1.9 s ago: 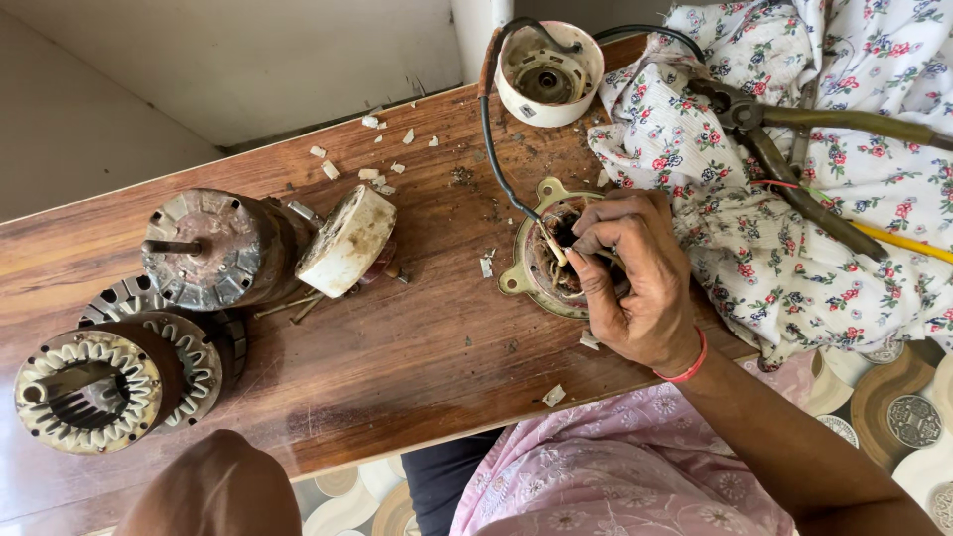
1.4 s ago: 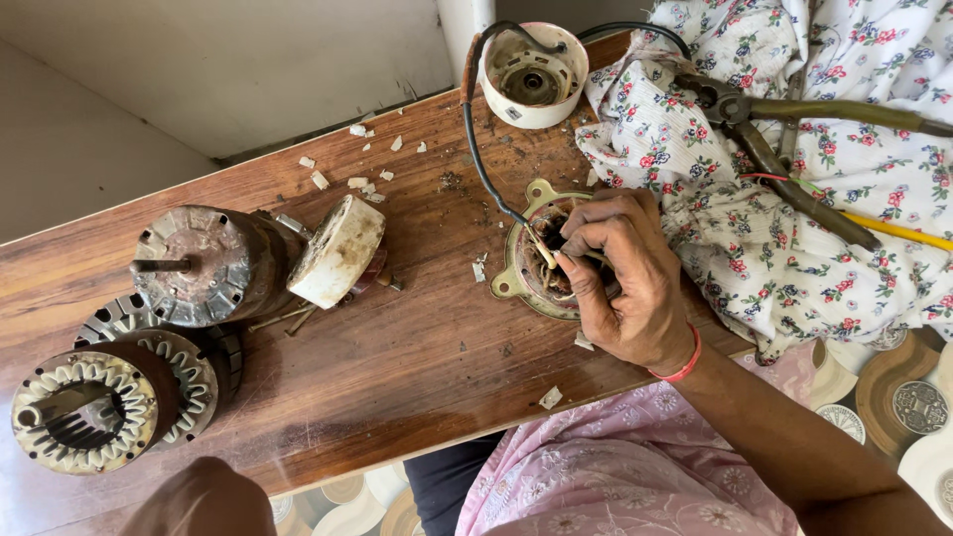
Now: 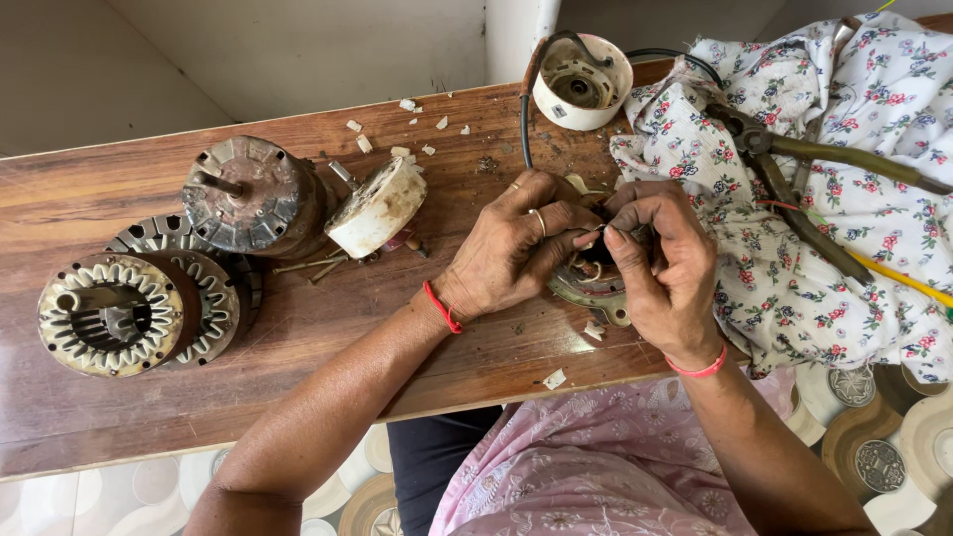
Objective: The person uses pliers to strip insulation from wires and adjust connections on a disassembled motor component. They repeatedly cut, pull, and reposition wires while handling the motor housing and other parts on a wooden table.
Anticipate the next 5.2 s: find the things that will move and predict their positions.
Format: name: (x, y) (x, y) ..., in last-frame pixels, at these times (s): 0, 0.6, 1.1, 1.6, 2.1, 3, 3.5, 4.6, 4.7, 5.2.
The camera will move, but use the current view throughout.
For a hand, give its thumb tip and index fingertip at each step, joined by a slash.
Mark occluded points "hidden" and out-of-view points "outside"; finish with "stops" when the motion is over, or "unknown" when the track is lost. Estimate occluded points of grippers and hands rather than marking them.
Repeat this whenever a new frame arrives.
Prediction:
black power cable: (524, 116) (522, 123) (516, 124) (515, 126) (517, 122) (513, 117) (514, 119) (508, 130) stops
left hand: (580, 243)/(593, 222) (578, 236)/(582, 215) (578, 238)/(582, 209) (575, 235)/(577, 215) (572, 236)/(582, 219) (585, 217)/(572, 206) (585, 210)/(576, 203) (575, 242)/(577, 209) (575, 238)/(569, 215) (577, 232)/(569, 213)
right hand: (608, 227)/(618, 227) (590, 216)/(614, 217) (587, 213)/(616, 216) (591, 215)/(610, 212) (589, 230)/(605, 222) (590, 230)/(607, 225) (586, 231)/(604, 231) (601, 226)/(602, 229) (597, 211)/(603, 220) (578, 218)/(593, 221)

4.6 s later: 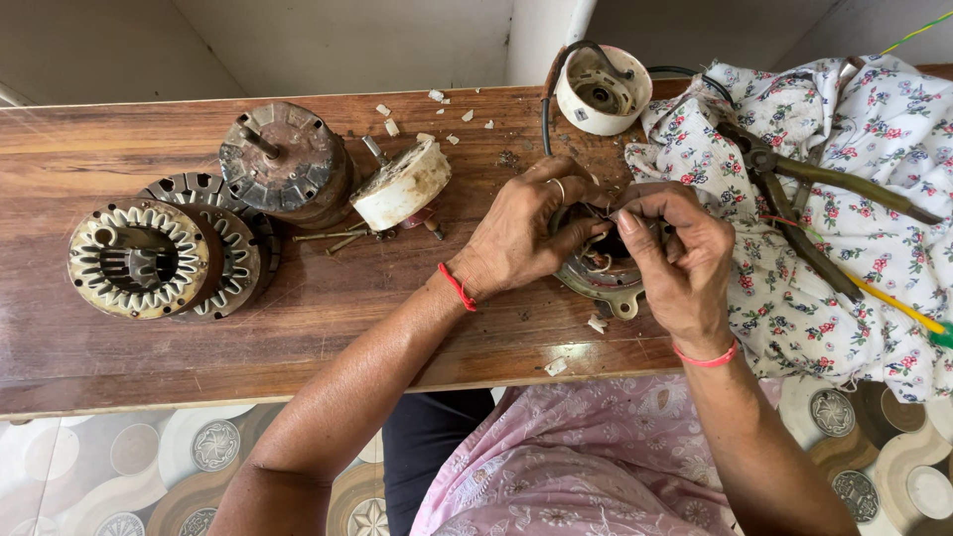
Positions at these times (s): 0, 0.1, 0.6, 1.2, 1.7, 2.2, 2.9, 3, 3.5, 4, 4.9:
left hand: (597, 233)/(602, 200) (598, 229)/(594, 206) (599, 224)/(593, 205) (599, 227)/(594, 209) (603, 227)/(595, 214) (600, 224)/(596, 211) (590, 209)/(601, 197) (587, 211)/(599, 198) (569, 187)/(586, 159) (589, 195)/(573, 199) (573, 175)/(566, 177)
right hand: (625, 218)/(625, 222) (623, 203)/(626, 214) (602, 210)/(615, 215) (608, 206)/(625, 201) (614, 207)/(633, 200) (606, 221)/(615, 213) (649, 209)/(649, 206) (643, 204)/(647, 196) (583, 232)/(624, 191) (593, 216)/(631, 194) (590, 220)/(624, 207)

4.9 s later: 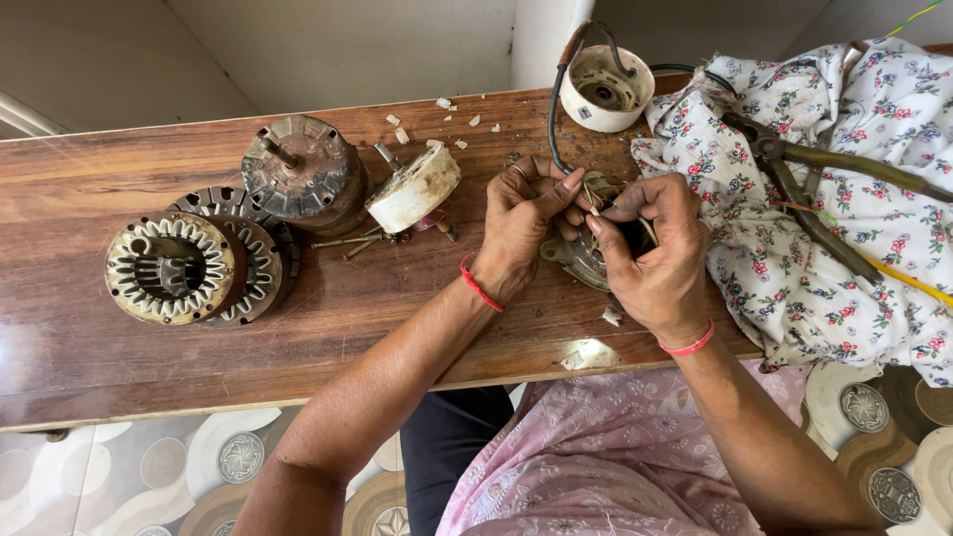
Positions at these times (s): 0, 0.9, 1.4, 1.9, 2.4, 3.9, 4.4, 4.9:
black power cable: (552, 107) (556, 112) (553, 109) (554, 128) stops
left hand: (576, 175)/(569, 178) (571, 184)/(560, 182) (572, 201)/(581, 166) (607, 239)/(602, 208) (609, 228)/(604, 209) (610, 225)/(603, 210) (610, 221)/(598, 210) (603, 219)/(599, 205)
right hand: (595, 217)/(626, 202) (580, 219)/(594, 209) (610, 212)/(622, 215) (627, 214)/(638, 213) (637, 191)/(649, 204) (624, 204)/(645, 213) (636, 199)/(637, 199) (627, 213)/(635, 207)

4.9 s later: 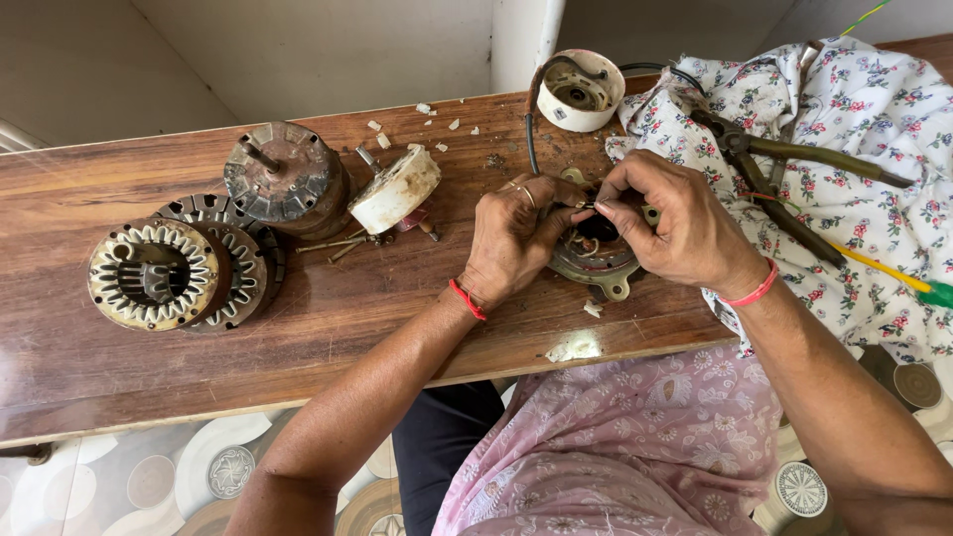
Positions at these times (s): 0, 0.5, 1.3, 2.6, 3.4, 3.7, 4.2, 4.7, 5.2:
white round motor end cap: (579, 91) (579, 91) (579, 91) (579, 91) (579, 91) (592, 95) (622, 68) (662, 43) outside
black power cable: (529, 131) (531, 127) (524, 113) (527, 102) (560, 60) (638, 65) (675, 28) (726, 26) outside
left hand: (578, 214)/(574, 200) (579, 222)/(578, 202) (564, 231)/(563, 225) (535, 152)/(511, 146) (529, 90)/outside (561, 89)/(569, 63) (600, 81)/(633, 57) (634, 77)/(656, 41) (631, 37)/outside
right hand: (601, 206)/(608, 201) (594, 218)/(598, 209) (588, 211)/(592, 198) (599, 178)/(600, 168) (658, 83)/(650, 56) (660, 82)/(662, 56) (708, 19)/(719, 10) outside/(704, 20) (690, 151)/(661, 125)

